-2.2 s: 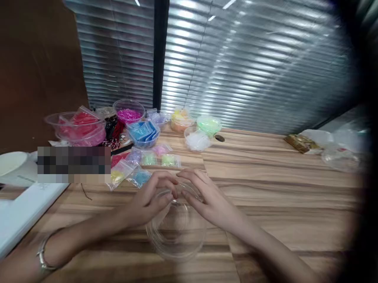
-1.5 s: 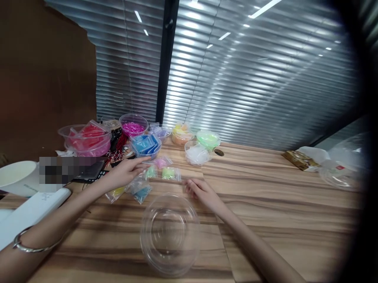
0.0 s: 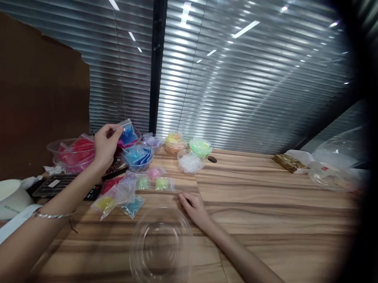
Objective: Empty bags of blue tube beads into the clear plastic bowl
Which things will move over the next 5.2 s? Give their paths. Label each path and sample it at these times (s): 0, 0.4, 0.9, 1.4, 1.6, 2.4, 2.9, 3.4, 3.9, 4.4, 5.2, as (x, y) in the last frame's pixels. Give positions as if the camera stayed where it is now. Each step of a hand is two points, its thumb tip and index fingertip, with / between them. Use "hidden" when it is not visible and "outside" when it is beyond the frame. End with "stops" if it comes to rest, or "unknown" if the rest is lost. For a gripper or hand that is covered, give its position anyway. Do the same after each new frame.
small zip bag of blue tube beads: (127, 132) (164, 187) (175, 194) (171, 198) (172, 196) (174, 198) (174, 200) (172, 197) (177, 200) (178, 197) (180, 195)
left hand: (125, 130)/(125, 130) (162, 180)/(163, 171) (176, 207)/(169, 209) (175, 216)/(167, 217) (175, 216)/(168, 216) (173, 205)/(166, 211) (171, 203)/(165, 209) (170, 200)/(164, 206) (171, 198)/(165, 198) (171, 193)/(168, 193) (168, 193)/(168, 181)
right hand: (181, 194)/(177, 201) (185, 197)/(187, 216) (176, 201)/(178, 203) (172, 211)/(176, 215) (174, 210)/(176, 218) (177, 205)/(181, 214) (179, 205)/(185, 215) (172, 210)/(175, 194) (172, 207)/(173, 191) (176, 201)/(177, 192) (180, 200)/(177, 190)

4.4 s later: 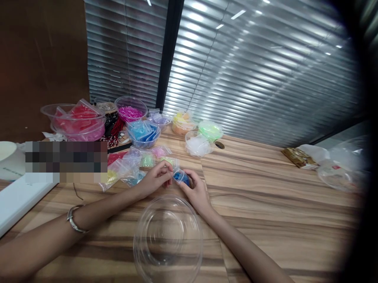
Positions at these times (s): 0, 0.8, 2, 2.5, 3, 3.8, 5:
small zip bag of blue tube beads: (181, 178) (184, 176) (171, 232) (177, 224) (192, 145) hidden hidden
left hand: (175, 173)/(172, 172) (172, 173)/(173, 161) (173, 173)/(174, 170) (172, 173)/(174, 172) (172, 173)/(174, 172) (172, 175)/(174, 175) (177, 181)/(173, 177)
right hand: (178, 181)/(180, 172) (184, 181)/(181, 170) (183, 227)/(180, 231) (186, 217)/(186, 225) (190, 157)/(186, 142) (165, 126)/(165, 125) (176, 177)/(181, 177)

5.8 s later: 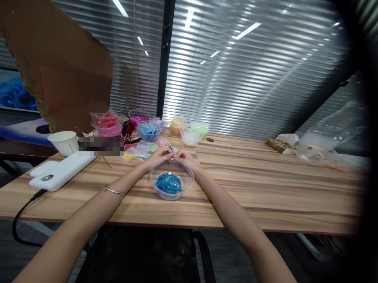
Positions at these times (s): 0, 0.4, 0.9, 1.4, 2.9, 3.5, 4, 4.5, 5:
small zip bag of blue tube beads: (172, 150) (174, 156) (171, 155) (180, 154) (169, 176) (171, 174) (185, 123) (187, 137) hidden
left hand: (174, 155)/(173, 157) (173, 157)/(170, 160) (169, 152)/(168, 157) (169, 149)/(170, 154) (171, 152)/(171, 154) stops
right hand: (174, 157)/(178, 160) (176, 152)/(181, 155) (172, 157)/(168, 148) (175, 154)/(174, 147) (177, 182)/(161, 178) (180, 179)/(161, 173) (180, 130)/(180, 120) (185, 134)/(187, 131) (159, 131)/(159, 126)

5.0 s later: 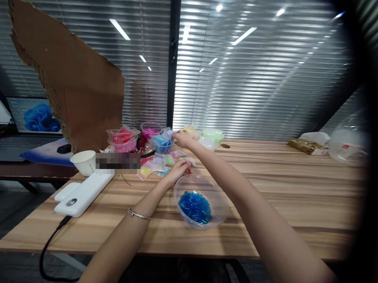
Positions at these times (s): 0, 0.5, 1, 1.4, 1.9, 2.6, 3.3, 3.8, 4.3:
small zip bag of blue tube beads: hidden (178, 138) (191, 161) (191, 164) (196, 163) (196, 163) (194, 166) (193, 165) (196, 166)
left hand: (192, 163)/(193, 166) (191, 161)/(189, 164) (200, 171)/(194, 168) (199, 170)/(196, 159) (200, 167)/(201, 161) (197, 164)/(199, 159) (194, 164)/(191, 168) (188, 160)/(186, 164) (189, 162)/(187, 165)
right hand: (173, 141)/(173, 136) (186, 134)/(188, 137) (196, 163)/(195, 167) (194, 164)/(191, 160) unknown

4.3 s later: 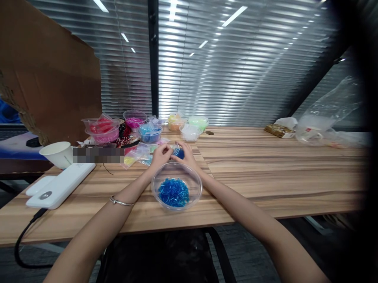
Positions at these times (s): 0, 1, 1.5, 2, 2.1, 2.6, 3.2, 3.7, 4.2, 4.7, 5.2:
small zip bag of blue tube beads: (179, 153) (188, 151) (182, 173) (178, 184) (178, 185) (176, 187) (169, 185) (169, 183) (177, 120) (189, 130) hidden
right hand: (171, 156)/(176, 142) (183, 150)/(176, 142) (188, 183)/(186, 175) (161, 177)/(170, 172) (167, 186)/(171, 176) (185, 195)/(178, 182) (177, 185)/(174, 180) (175, 186)/(171, 177) (174, 129)/(169, 123) (188, 126)/(189, 122) unknown

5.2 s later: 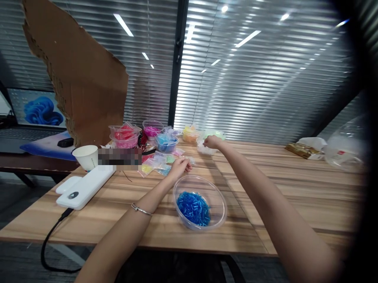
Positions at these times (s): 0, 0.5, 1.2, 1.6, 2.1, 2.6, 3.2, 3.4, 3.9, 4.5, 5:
small zip bag of blue tube beads: hidden hidden (185, 141) (195, 160) (197, 161) (195, 160) (195, 160) (193, 165) (196, 166) (202, 168) (211, 187)
left hand: (190, 160)/(190, 166) (189, 159)/(190, 166) (191, 158)/(190, 164) (201, 168)/(197, 167) (199, 169)/(196, 167) (197, 166)/(196, 166) (192, 165)/(193, 165) (189, 163)/(190, 164) (193, 164)/(191, 161) (188, 157)/(187, 157) (185, 157)/(184, 157)

